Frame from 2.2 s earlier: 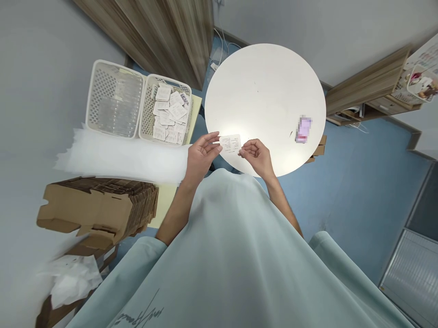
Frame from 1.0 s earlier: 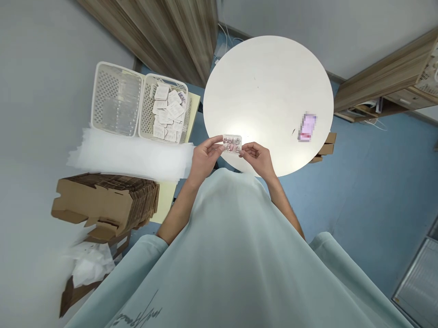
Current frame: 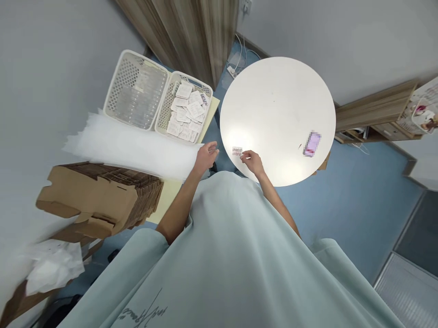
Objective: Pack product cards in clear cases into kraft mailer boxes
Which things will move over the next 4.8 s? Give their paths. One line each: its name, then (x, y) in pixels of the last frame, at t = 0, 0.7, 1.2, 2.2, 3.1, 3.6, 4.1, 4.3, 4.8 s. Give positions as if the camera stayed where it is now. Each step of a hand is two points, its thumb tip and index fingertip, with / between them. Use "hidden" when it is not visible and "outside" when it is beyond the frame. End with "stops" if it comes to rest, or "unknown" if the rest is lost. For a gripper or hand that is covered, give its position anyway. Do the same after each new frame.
clear plastic case: hidden hidden hidden hidden (189, 123) (242, 146) (249, 158) (245, 167) hidden
left hand: (219, 151)/(219, 144) (148, 121)/(144, 112) (147, 93)/(144, 87) (140, 97)/(144, 94) (184, 121)/(186, 116) (241, 150)/(233, 134) (251, 153)/(243, 140) (249, 156)/(247, 146) (216, 152)/(216, 149)
right hand: (241, 157)/(242, 155) (188, 136)/(193, 134) (177, 133)/(184, 133) (188, 140)/(191, 139) (203, 131)/(207, 127) (247, 151)/(248, 139) (252, 167)/(248, 146) (250, 166)/(246, 148) (265, 165)/(263, 162)

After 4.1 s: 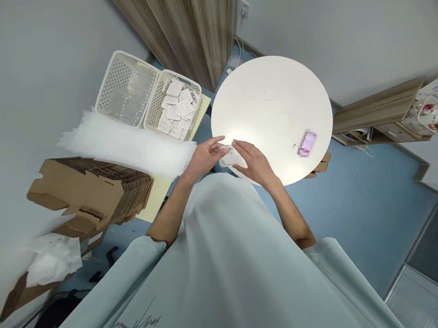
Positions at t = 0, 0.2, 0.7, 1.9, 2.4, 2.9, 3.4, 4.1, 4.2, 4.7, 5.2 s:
clear plastic case: (229, 155) (227, 164) hidden hidden hidden hidden hidden hidden hidden hidden hidden
clear plastic case: hidden hidden hidden hidden hidden hidden hidden hidden hidden (125, 78) (206, 129)
left hand: (230, 150)/(225, 137) (231, 153)/(230, 143) (203, 150)/(204, 147) (184, 189)/(186, 183) (176, 183)/(179, 176) (166, 149)/(167, 144) (135, 97)/(128, 92) (144, 82)/(141, 82) (145, 83)/(141, 82) (135, 92)/(128, 71) (211, 140)/(207, 117)
right hand: (233, 164)/(227, 142) (232, 164)/(228, 145) (254, 164)/(253, 161) (227, 188)/(230, 182) (220, 187)/(224, 181) (214, 153)/(215, 150) (197, 133)/(203, 134) (181, 136)/(192, 139) (181, 136)/(193, 139) (194, 141)/(200, 141) (208, 145)/(211, 123)

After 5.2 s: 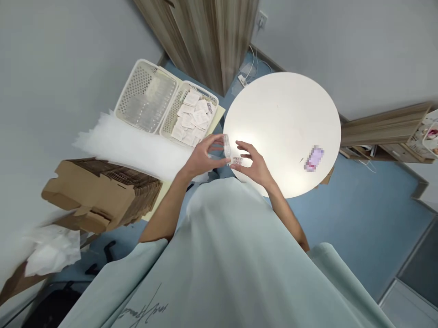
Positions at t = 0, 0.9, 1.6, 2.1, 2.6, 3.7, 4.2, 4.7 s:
small white product card with pink items: (236, 161) (236, 161) (236, 161) (236, 161) (236, 161) (242, 161) (248, 160) (237, 169)
clear plastic case: (227, 148) (246, 176) (241, 180) (249, 170) (243, 168) (219, 164) (233, 161) (237, 164)
left hand: (231, 160)/(228, 136) (249, 186)/(250, 170) (243, 188)/(245, 172) (236, 187)/(244, 168) (239, 177)/(239, 159) (216, 170)/(212, 157) (230, 165)/(229, 152) (232, 162)/(232, 151)
right hand: (228, 165)/(232, 142) (245, 191)/(244, 166) (243, 192)/(240, 169) (256, 168)/(253, 166) (247, 160)/(245, 162) (243, 166)/(247, 159) (245, 168)/(255, 154) (240, 174)/(242, 161)

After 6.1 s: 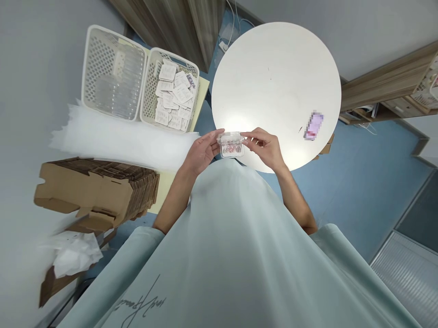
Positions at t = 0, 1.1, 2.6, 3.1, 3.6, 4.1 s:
small white product card with pink items: (231, 147) (237, 138) (231, 137) stops
clear plastic case: (231, 145) (237, 138) (231, 137) stops
left hand: (218, 131)/(225, 131) (229, 132)/(232, 125) (226, 143)/(225, 139) (204, 151)/(205, 145) (168, 155)/(164, 147) (167, 153)/(173, 152)
right hand: (242, 141)/(238, 136) (244, 142)/(245, 154) (235, 142)/(234, 145) (225, 148)/(223, 148) (172, 154)/(171, 153) (175, 154)/(175, 153)

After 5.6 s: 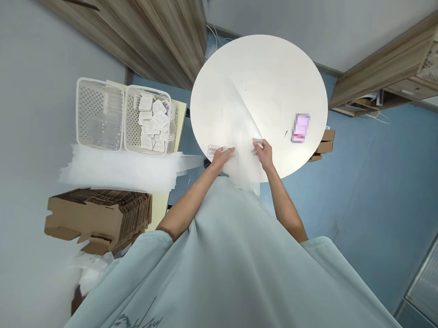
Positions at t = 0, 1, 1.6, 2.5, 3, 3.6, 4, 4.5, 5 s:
small white product card with pink items: (214, 149) hidden (232, 152) (241, 153) (233, 155) hidden hidden hidden hidden
clear plastic case: (214, 149) (216, 152) (232, 152) (241, 153) (233, 155) (235, 156) (235, 155) (234, 153) hidden
thin white foam wrapping sheet: (240, 135) (242, 120) (243, 120) (249, 118) (240, 115) stops
right hand: (253, 140)/(253, 142) (260, 135)/(264, 132) (252, 162)/(255, 161) (256, 159)/(255, 161) (235, 160)/(234, 162) (240, 158)/(240, 158) (240, 155)/(242, 155) stops

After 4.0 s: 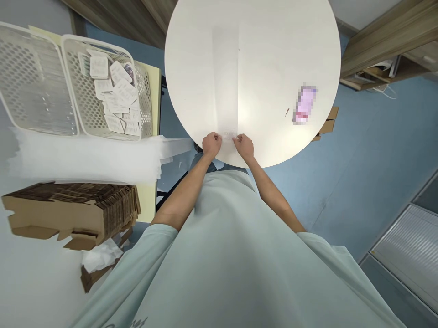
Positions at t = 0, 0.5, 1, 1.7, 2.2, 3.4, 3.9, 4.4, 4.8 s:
thin white foam wrapping sheet: (226, 91) (226, 90) (230, 90) (223, 88) (219, 85) (225, 87) (223, 102) stops
left hand: (219, 136)/(221, 138) (221, 135)/(221, 131) (230, 154)/(233, 135) (228, 139)/(230, 129) (226, 128)/(222, 124) (222, 125)/(226, 117) (223, 136)/(222, 132) (223, 124)/(217, 120) (223, 129)/(226, 117)
right hand: (234, 138)/(236, 138) (233, 137)/(235, 138) (232, 135)/(235, 137) (238, 136)/(232, 129) (232, 122)/(233, 126) (230, 133)/(225, 120) (230, 134)/(230, 130) (229, 120)/(231, 112) (230, 133)/(225, 120)

